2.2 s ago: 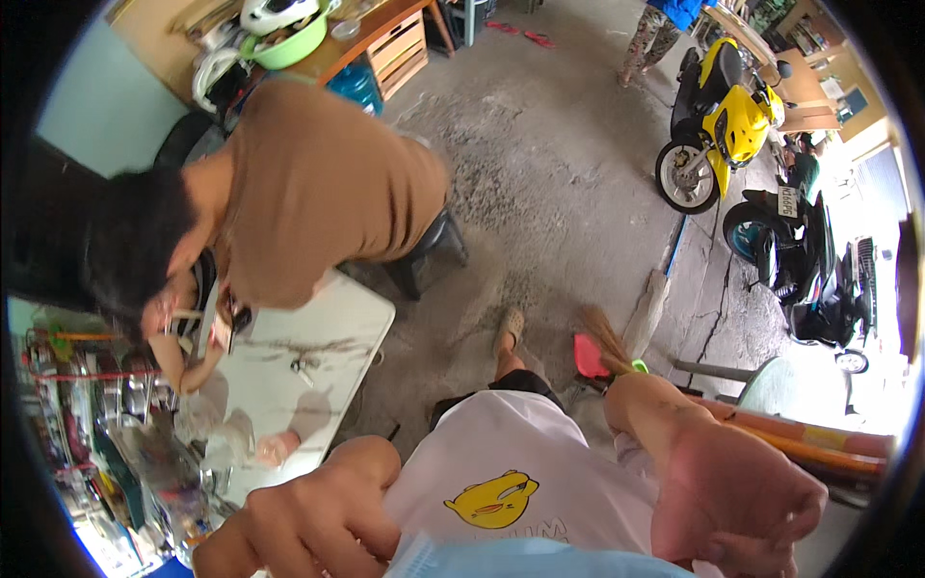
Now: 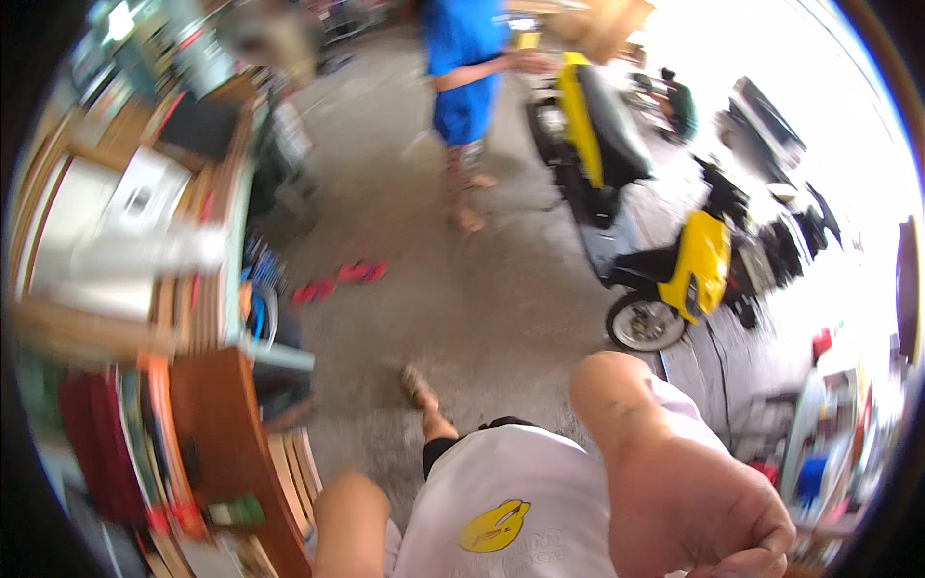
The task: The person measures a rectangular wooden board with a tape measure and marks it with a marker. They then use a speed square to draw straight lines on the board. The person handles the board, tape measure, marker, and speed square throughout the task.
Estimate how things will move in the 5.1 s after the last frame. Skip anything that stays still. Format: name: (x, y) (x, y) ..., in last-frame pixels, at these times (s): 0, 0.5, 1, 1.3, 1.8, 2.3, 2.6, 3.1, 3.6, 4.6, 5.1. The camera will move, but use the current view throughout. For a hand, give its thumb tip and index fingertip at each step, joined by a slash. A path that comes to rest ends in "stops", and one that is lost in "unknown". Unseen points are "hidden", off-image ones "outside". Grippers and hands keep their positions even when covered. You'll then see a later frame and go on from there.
right hand: outside (231, 571)/(236, 564) (563, 87)/(548, 73) (505, 72)/(500, 61) (437, 116)/(451, 88) (388, 108)/(392, 103) (373, 90)/(370, 95) (390, 60)/(388, 69) (398, 52)/(401, 60) (452, 13)/(459, 19) (519, 20)/(526, 29)

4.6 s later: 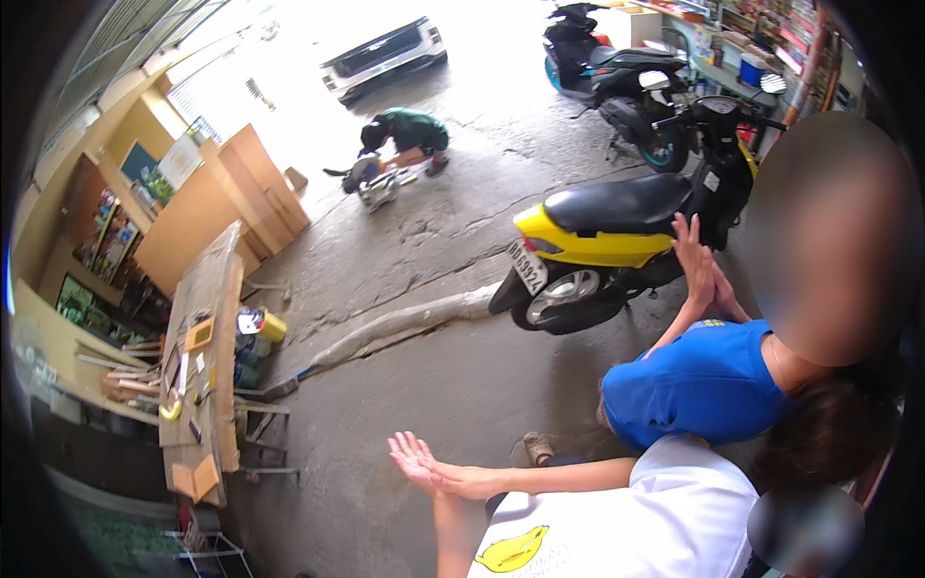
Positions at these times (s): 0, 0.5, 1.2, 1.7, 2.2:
left hand: (391, 449)/(399, 425) (461, 379)/(478, 353) (220, 299)/(225, 269) (216, 226)/(202, 225) (248, 166)/(243, 173)
right hand: (436, 479)/(421, 458) (481, 313)/(479, 305) (333, 270)/(345, 251) (268, 197)/(280, 193) (305, 132)/(316, 133)

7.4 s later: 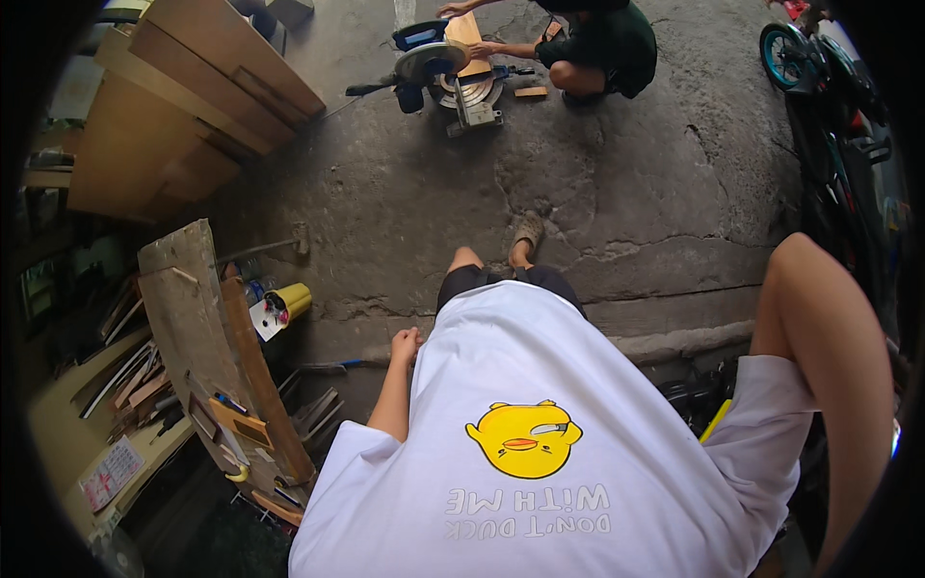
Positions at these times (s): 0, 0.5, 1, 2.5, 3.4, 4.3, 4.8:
rough-edged rectangular wooden board: (467, 43) (467, 43) (467, 43) (508, 45) (503, 23) (496, 23) (510, 17)
left hand: (416, 326)/(418, 333) (450, 269)/(453, 277) (441, 178)/(449, 185) (516, 104)/(520, 111) (493, 36)/(483, 41) (537, 52)/(472, 50) (482, 86)/(484, 97)

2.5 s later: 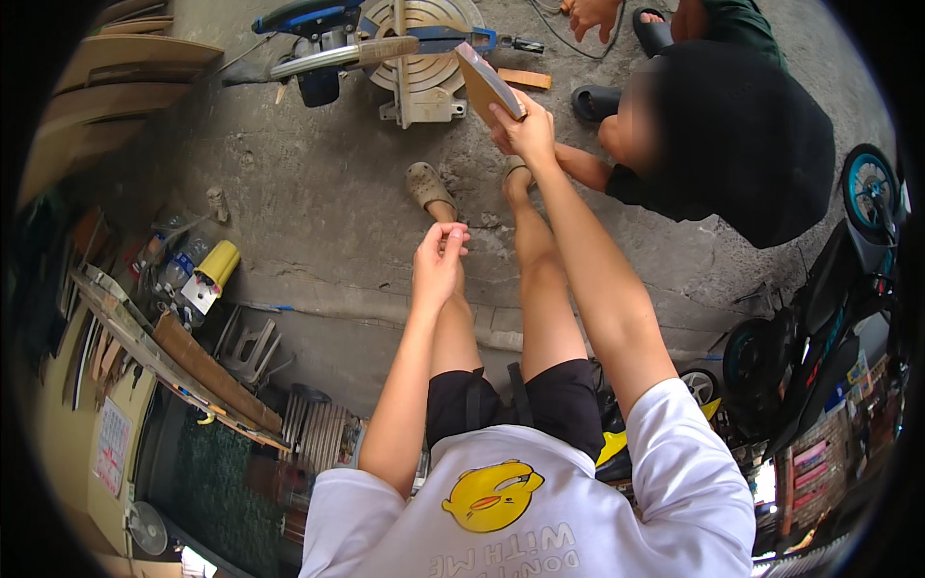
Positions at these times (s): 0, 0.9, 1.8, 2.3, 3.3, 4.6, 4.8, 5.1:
rough-edged rectangular wooden board: (487, 84) (429, 251) (402, 283) (440, 329) (292, 510) (270, 540) (267, 526) (263, 498)
left hand: (458, 228)/(464, 228) (417, 194)/(396, 180) (502, 287)/(361, 232) (383, 283)/(395, 254) (283, 481)/(276, 467) (300, 493)/(286, 488) (297, 471)/(284, 466) (296, 456)/(286, 452)
right hand: (492, 109)/(507, 84) (477, 243)/(474, 204) (458, 264)/(453, 222) (491, 296)/(484, 260) (351, 502)/(337, 479) (282, 557)/(271, 544) (280, 553)/(269, 540) (257, 519)/(257, 503)

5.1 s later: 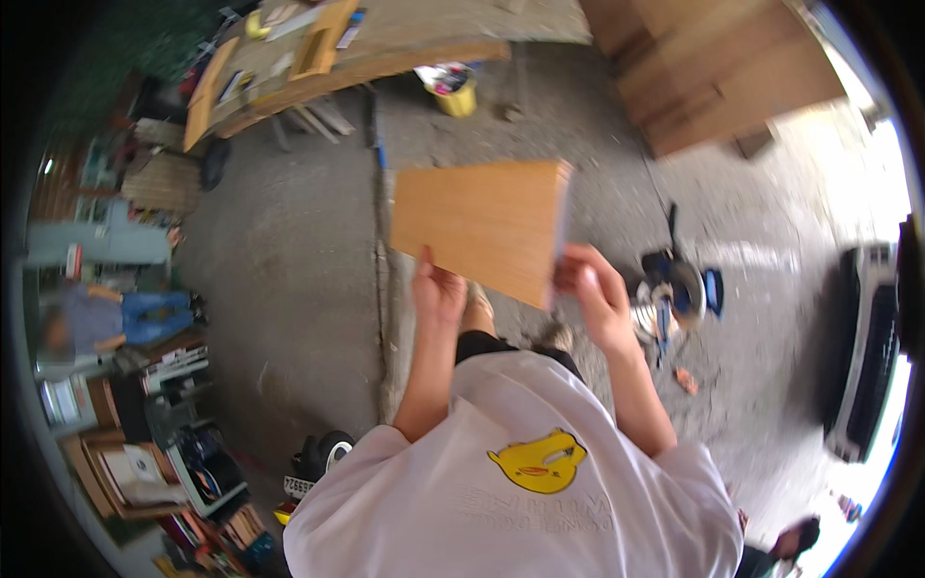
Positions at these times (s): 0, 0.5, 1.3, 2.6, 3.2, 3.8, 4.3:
rough-edged rectangular wooden board: (481, 227) (391, 128) (464, 34) (442, 16) stops
gold engraved name plate: (314, 49) (314, 49) (314, 49) (319, 58) (338, 24) (454, 12) (464, 14)
left hand: (420, 249)/(430, 233) (356, 149)/(360, 140) (334, 112)/(340, 117) (316, 96)/(311, 103) (318, 68)/(317, 75) (423, 32)/(422, 35) (430, 38)/(421, 37)
right hand: (581, 270)/(555, 253) (489, 147)/(490, 141) (523, 9)/(530, 16) (332, 46)/(343, 39) (361, 10)/(362, 9) (501, 20)/(505, 18) (507, 22)/(509, 20)

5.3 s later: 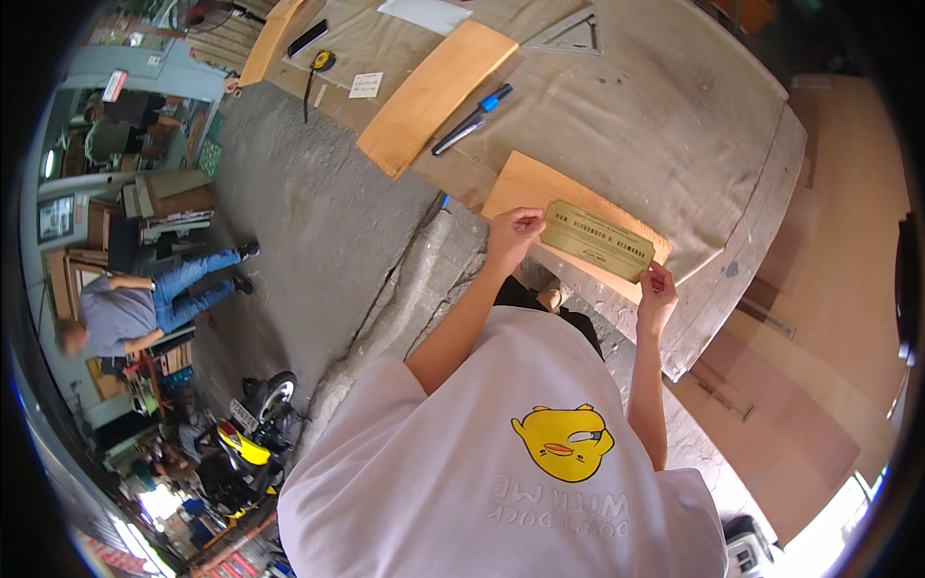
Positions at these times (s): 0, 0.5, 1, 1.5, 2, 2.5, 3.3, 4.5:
gold engraved name plate: (597, 240) (432, 128) (423, 105) stops
marker pen: (462, 136) (462, 136) (462, 136) (457, 144) (455, 140) (459, 112) (465, 98) (446, 131)
left hand: (543, 225)/(540, 215) (395, 168)/(388, 166) (387, 161)/(381, 162) (383, 83)/(388, 79) (458, 135)/(459, 129) (463, 116)/(462, 103) (465, 107)/(470, 99) (455, 149)/(450, 145)
right hand: (644, 272)/(650, 263) (492, 107)/(491, 96) (477, 83)/(480, 77) (473, 148)/(468, 133) (471, 120)/(476, 114) (482, 308)/(487, 309) (462, 344)/(468, 343) (470, 144)/(471, 127)

